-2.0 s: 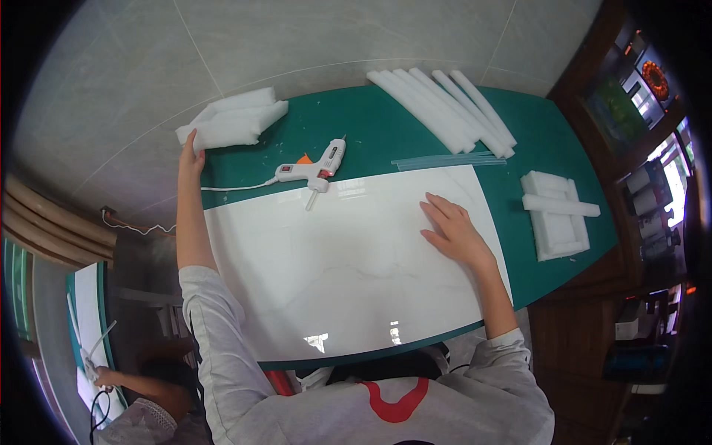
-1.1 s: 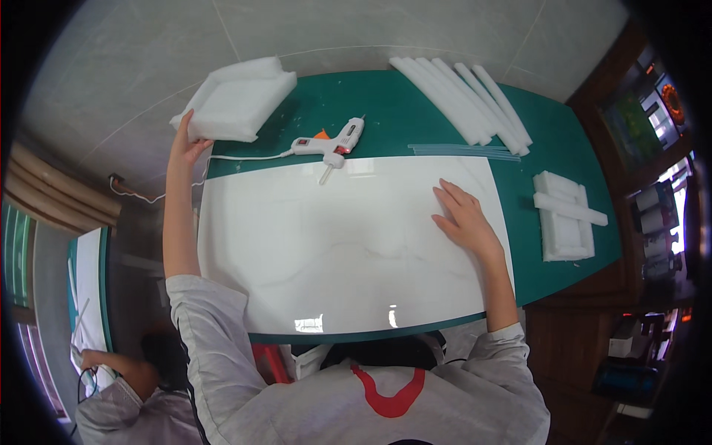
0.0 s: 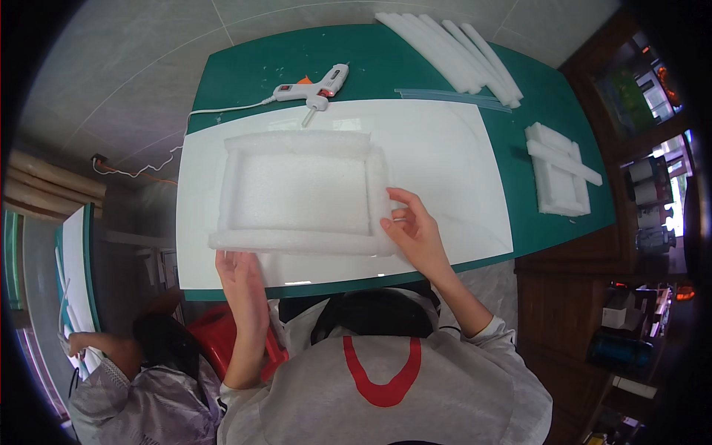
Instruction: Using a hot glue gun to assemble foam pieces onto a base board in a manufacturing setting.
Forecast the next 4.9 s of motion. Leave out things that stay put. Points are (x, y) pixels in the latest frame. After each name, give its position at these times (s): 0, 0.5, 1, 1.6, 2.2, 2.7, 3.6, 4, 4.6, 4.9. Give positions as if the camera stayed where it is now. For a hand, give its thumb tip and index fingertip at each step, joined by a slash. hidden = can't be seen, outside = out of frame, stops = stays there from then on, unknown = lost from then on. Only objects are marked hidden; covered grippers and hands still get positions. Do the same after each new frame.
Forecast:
white foam tray with raised rim: (303, 194) (317, 190) stops
left hand: (239, 253)/(223, 238) (227, 229)/(222, 202) (248, 236)/(243, 200) (239, 222)/(234, 195) (244, 171)/(238, 149) (240, 172)/(237, 152) (216, 174)/(221, 155) (217, 195)/(234, 168) (219, 194)/(237, 167) unknown
right hand: (383, 220)/(389, 193) (402, 203)/(403, 181) (407, 204)/(412, 178) (406, 198)/(403, 178) (402, 147)/(392, 126) (397, 148)/(392, 127) (404, 150)/(396, 129) (402, 161)/(392, 138) (393, 164)/(392, 136) (394, 164)/(393, 136)

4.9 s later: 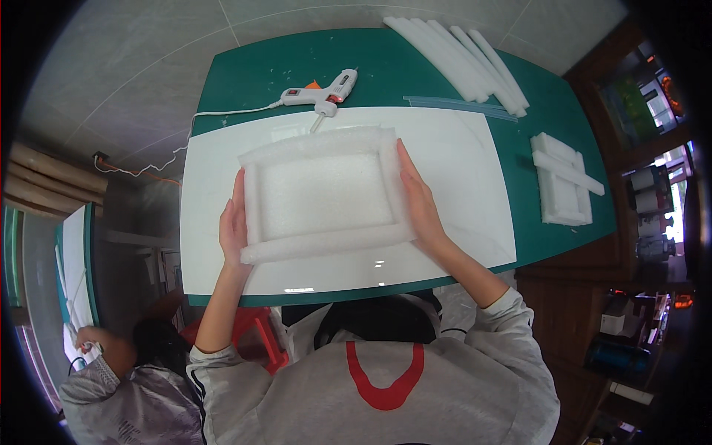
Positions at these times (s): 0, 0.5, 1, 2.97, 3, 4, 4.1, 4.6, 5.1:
white foam tray with raised rim: (325, 194) (346, 195) stops
white hot glue gun: (327, 95) (327, 95) (327, 95) (327, 95) (327, 95) (329, 95) (327, 95) (217, 29) (139, 64)
long white foam strip: (457, 52) (457, 52) (457, 52) (356, 179) (358, 178) (362, 182) (366, 184) (527, 69) (491, 84)
right hand: (403, 174)/(402, 145) (431, 177)/(427, 149) (436, 179)/(433, 149) (471, 190)/(465, 161) (469, 195)/(462, 167) (457, 198)/(441, 183) (462, 194)/(447, 180) (526, 163)/(532, 144) (504, 172)/(503, 155)

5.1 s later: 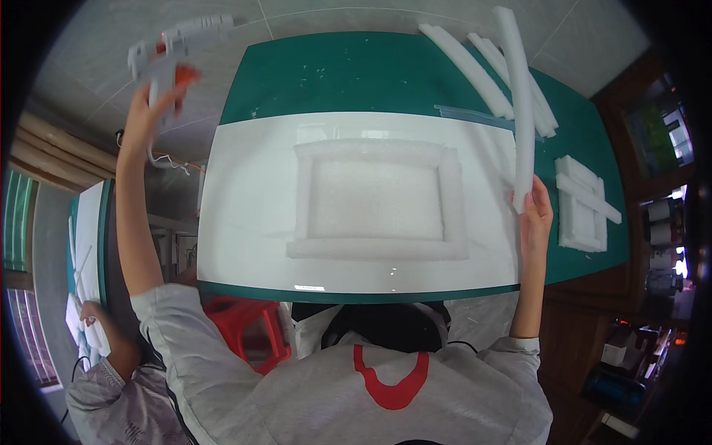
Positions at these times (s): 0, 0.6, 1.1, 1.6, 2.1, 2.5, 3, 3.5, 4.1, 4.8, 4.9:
white hot glue gun: (172, 47) (223, 196) (228, 195) (227, 198) (223, 196) (229, 203) (214, 197) (345, 132) (435, 137) stops
long white foam strip: (523, 102) (508, 116) (507, 116) (507, 115) (506, 116) (506, 116) (506, 116) (507, 114) (520, 147) (544, 195) (543, 195)
left hand: (177, 89)/(177, 86) (223, 228)/(227, 221) (228, 225)/(229, 216) (228, 230)/(230, 210) (225, 227)/(225, 216) (229, 235)/(228, 214) (217, 227)/(214, 204) (304, 174)/(313, 153) (398, 157)/(386, 156) (401, 161)/(387, 163) (400, 163)/(386, 163)

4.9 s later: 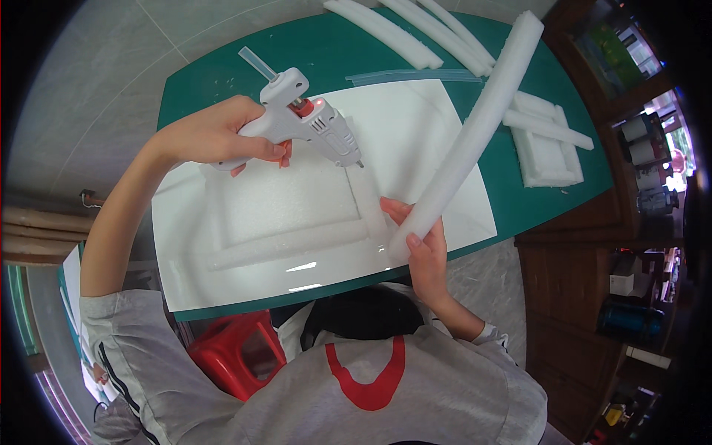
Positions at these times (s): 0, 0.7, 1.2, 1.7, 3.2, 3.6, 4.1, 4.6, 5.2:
white hot glue gun: (304, 119) (300, 124) (301, 123) (294, 122) (266, 98) (182, 68) (218, 76) (224, 93) (202, 106)
long white foam strip: (476, 136) (476, 136) (477, 136) (474, 133) (475, 134) (480, 133) (492, 129) (462, 62) (294, 162)
left hand: (280, 153)/(276, 157) (278, 158)/(265, 162) (278, 158)/(270, 161) (275, 157)/(264, 160) (248, 134)/(243, 134) (180, 91)/(171, 92) (206, 93)/(199, 81) (203, 109)/(202, 94) (159, 196)/(163, 177)
right hand: (405, 234)/(405, 204) (406, 233)/(403, 202) (402, 235)/(403, 204) (400, 234)/(402, 205) (402, 233)/(403, 204) (404, 231)/(404, 200) (414, 226)/(415, 195) (448, 183)/(462, 143) (394, 170)/(368, 153)

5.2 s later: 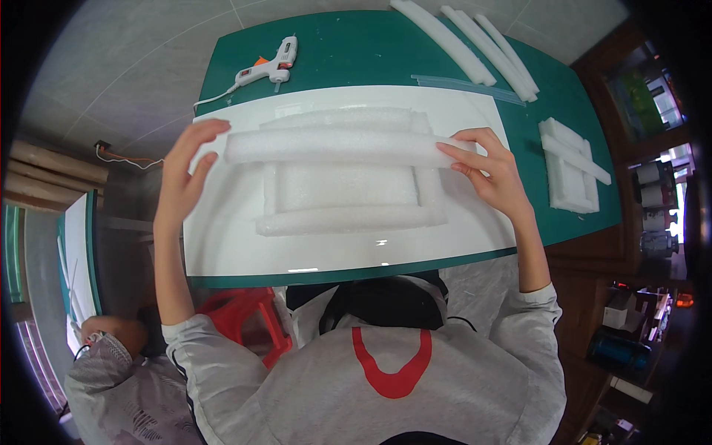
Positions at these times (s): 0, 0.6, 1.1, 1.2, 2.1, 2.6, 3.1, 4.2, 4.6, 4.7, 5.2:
long white foam strip: (350, 145) (350, 159) stops
left hand: (213, 148)/(222, 128) (244, 184)/(258, 168) (241, 186)/(261, 169) (239, 186)/(261, 168) (245, 190)/(259, 166) (255, 219)/(255, 193) (256, 212)/(235, 185) (263, 203)/(248, 171) (259, 202)/(245, 170) (256, 200)/(246, 170) (212, 210)/(220, 181)
right hand: (457, 169)/(441, 149) (448, 171)/(431, 155) (453, 172)/(428, 159) (453, 171)/(428, 159) (456, 195)/(468, 169) (441, 207)/(454, 181) (437, 204)/(475, 159) (432, 199)/(448, 160) (444, 191)/(443, 164) stops

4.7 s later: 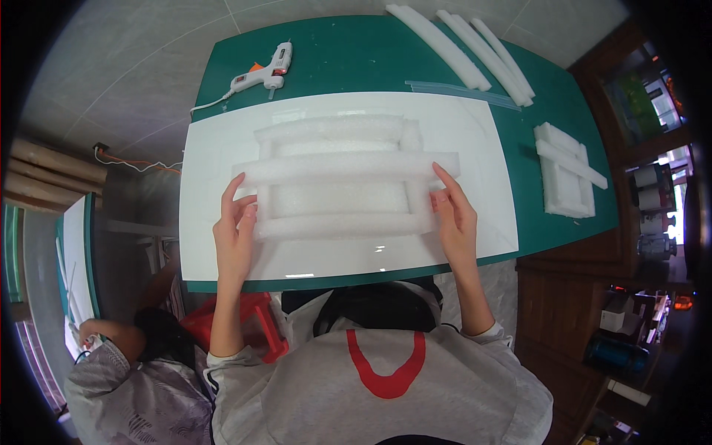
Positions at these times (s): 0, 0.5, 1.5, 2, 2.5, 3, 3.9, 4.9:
left hand: (250, 205)/(241, 175) (207, 215)/(215, 186) (242, 203)/(245, 171) (246, 204)/(246, 170) (266, 227)/(249, 169) stops
right hand: (436, 196)/(435, 170) (436, 194)/(435, 166) (440, 193)/(434, 169) (436, 194)/(434, 169) (417, 206)/(433, 167) (404, 225)/(432, 167) (405, 223)/(430, 168) (404, 217)/(431, 166)

